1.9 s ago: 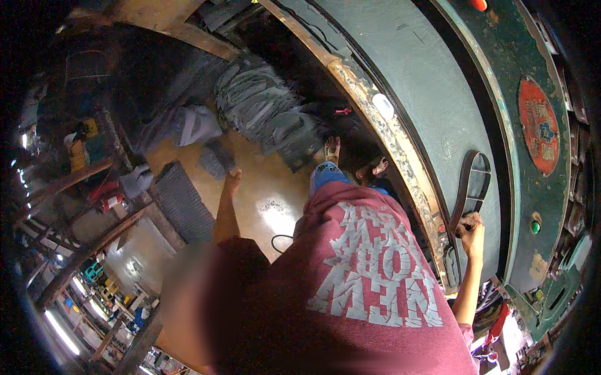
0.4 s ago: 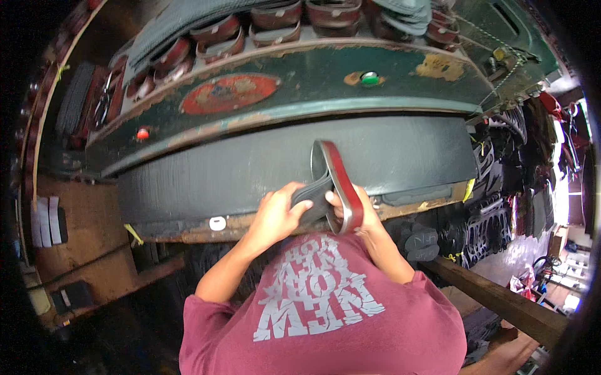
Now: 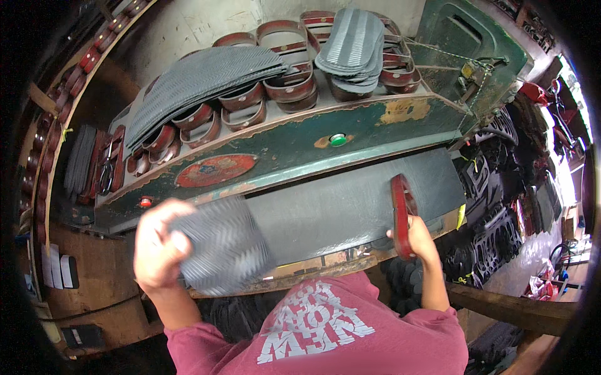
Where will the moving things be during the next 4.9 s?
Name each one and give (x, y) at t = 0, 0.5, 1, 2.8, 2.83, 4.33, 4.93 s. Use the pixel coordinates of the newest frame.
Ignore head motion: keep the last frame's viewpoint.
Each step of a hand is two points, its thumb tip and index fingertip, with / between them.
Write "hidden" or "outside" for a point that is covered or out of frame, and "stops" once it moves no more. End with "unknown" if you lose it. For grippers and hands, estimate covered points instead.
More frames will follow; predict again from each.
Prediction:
red metal sole-shaped cutting die: (404, 215) (392, 202) (391, 203) (394, 200) (392, 200) (387, 207) (387, 207)
gray rubber sole: (221, 244) (356, 28) (349, 36) stops
curved gray rubber sheet: (202, 80) (202, 80) (190, 70) (145, 265) (154, 267) (252, 248) (261, 234)
left hand: (185, 241)/(196, 212) (330, 30)/(328, 43) (267, 79)/(276, 51) (91, 266)/(88, 250) (103, 270)/(100, 253) (283, 263)/(280, 255) (226, 250)/(217, 246)
right hand: (390, 236)/(399, 233) (366, 223)/(374, 217) (369, 221)/(373, 218) (365, 218)/(379, 203) (363, 219)/(378, 203) (321, 236)/(319, 238) (320, 238)/(315, 225)

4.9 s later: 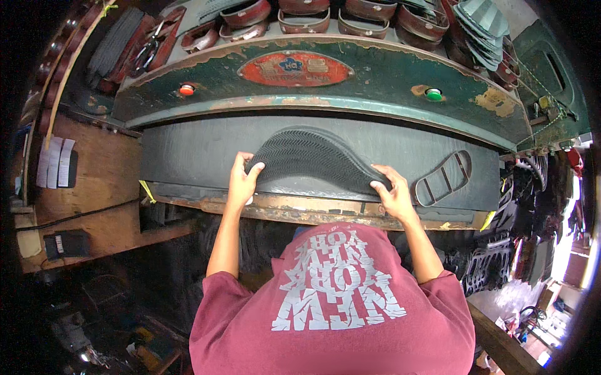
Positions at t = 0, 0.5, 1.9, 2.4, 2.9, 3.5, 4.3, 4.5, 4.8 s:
red metal sole-shaped cutting die: (443, 179) (443, 179) (446, 176) (397, 169) (328, 158) (331, 165) (333, 163) stops
curved gray rubber sheet: (315, 157) (327, 156) (331, 160) stops
left hand: (262, 166)/(253, 158) (279, 169)/(267, 157) (269, 177)/(264, 158) (267, 171)/(270, 160) (284, 162)/(281, 152) (283, 182)/(280, 158) (287, 180)/(283, 155) (278, 176)/(278, 143) (176, 100)/(166, 87)
right hand: (375, 183)/(374, 168) (378, 177)/(383, 165) (418, 169)/(441, 174) (410, 205)/(410, 196) (349, 184)/(344, 178) (365, 194)/(379, 162) (369, 192)/(380, 161) (390, 179)/(394, 154) (441, 104)/(474, 91)

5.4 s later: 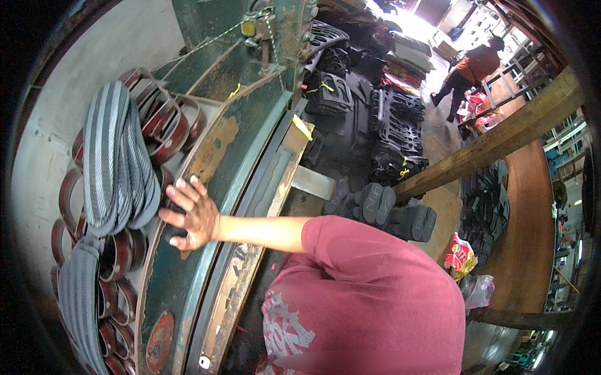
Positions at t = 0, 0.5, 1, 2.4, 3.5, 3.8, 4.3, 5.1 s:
red metal sole-shaped cutting die: (202, 286) (202, 286) (202, 286) (202, 286) (202, 286) (217, 285) (203, 246) (213, 245)
curved gray rubber sheet: (207, 281) (207, 281) (207, 281) (207, 281) (207, 281) (221, 277) (221, 311) outside
gray rubber sole: hidden hidden hidden hidden hidden hidden (202, 275) (209, 257)
left hand: outside outside outside (211, 348)/(202, 347) (224, 352)/(227, 352) (199, 331)/(204, 334) (203, 365)/(212, 364) outside
right hand: (169, 239)/(155, 208) (165, 238)/(151, 211) (165, 239)/(151, 210) (241, 291)/(225, 277) (267, 295)/(264, 286) (226, 317)/(221, 312) (185, 267)/(191, 260) (246, 247)/(242, 250)

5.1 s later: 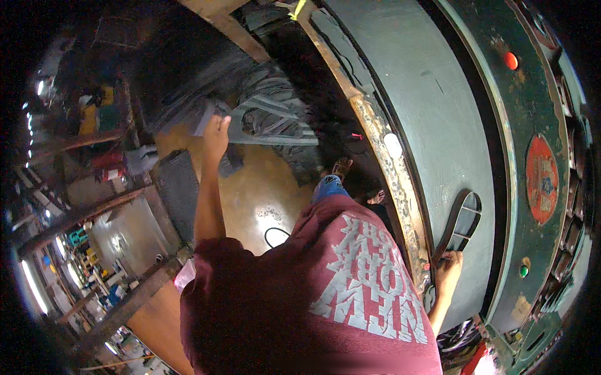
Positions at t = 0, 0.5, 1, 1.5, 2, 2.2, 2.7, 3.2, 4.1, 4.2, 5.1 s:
red metal sole-shaped cutting die: (460, 226) (460, 233) (441, 244) (445, 273) (449, 300) (451, 287) (456, 296) stops
gray rubber sole: (461, 225) (457, 231) (452, 237) (458, 241) hidden hidden (569, 280) (571, 270) hidden hidden hidden
stack of gray rubber soles: (560, 285) (560, 285) (560, 285) (560, 285) (560, 285) (560, 285) (563, 283) (563, 271) (455, 226) stops
left hand: (228, 119)/(224, 125) (253, 118)/(255, 115) (456, 227)/(463, 218) (461, 235)/(463, 219) unknown
right hand: (444, 262)/(445, 257) (443, 259)/(445, 258) (444, 263)/(447, 247) (444, 284)/(446, 284) (446, 297)/(445, 295) (444, 277)/(446, 278) (518, 321)/(525, 313) unknown

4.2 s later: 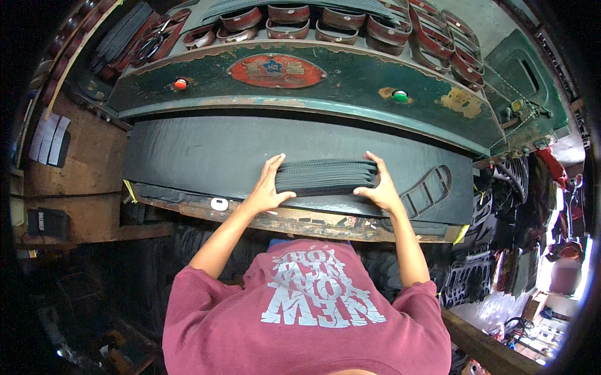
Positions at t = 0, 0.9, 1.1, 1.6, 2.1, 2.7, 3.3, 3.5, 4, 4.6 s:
stack of gray rubber soles: (326, 176) (324, 176) (323, 174) (324, 184) (321, 178) (322, 179) (291, 184) stops
left hand: (292, 197)/(282, 155) (273, 173)/(284, 164) (264, 172)/(273, 158) (271, 179)/(278, 163) (276, 180)/(270, 160) (295, 207)/(281, 178) (275, 211)/(259, 207) (283, 217)/(256, 190) (255, 190)/(235, 167) (257, 189)/(238, 161)
right hand: (354, 194)/(366, 153) (347, 189)/(365, 146) (349, 190)/(365, 149) (348, 201)/(368, 150) (343, 193)/(358, 152) (346, 178)/(360, 133) (316, 158)/(323, 138) (333, 178)/(339, 160) (344, 185)/(348, 172) (346, 182)/(349, 173)

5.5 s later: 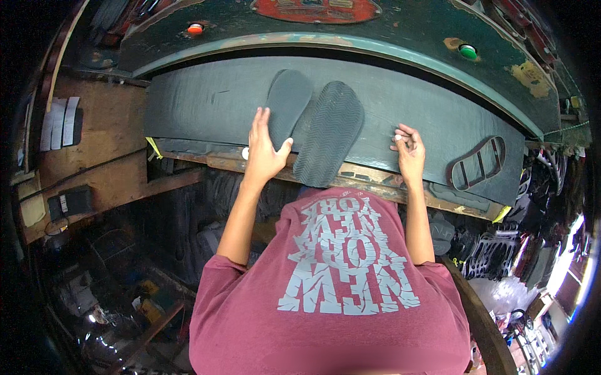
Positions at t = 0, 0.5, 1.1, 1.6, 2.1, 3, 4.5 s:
stack of gray rubber soles: (330, 134) (330, 134) (329, 133) (337, 132) (336, 118) (337, 136) (330, 136)
left hand: (291, 141)/(265, 109) (287, 136)/(262, 119) (313, 170)/(289, 151) (321, 173)/(303, 151) (317, 146)/(277, 103) (319, 165)/(312, 164) (277, 132)/(284, 137)
right hand: (396, 136)/(399, 126) (388, 129)/(389, 119) (335, 88)/(349, 79) (358, 112)/(361, 87) (369, 134)/(382, 85) (330, 80)/(340, 67) (388, 136)/(388, 133)

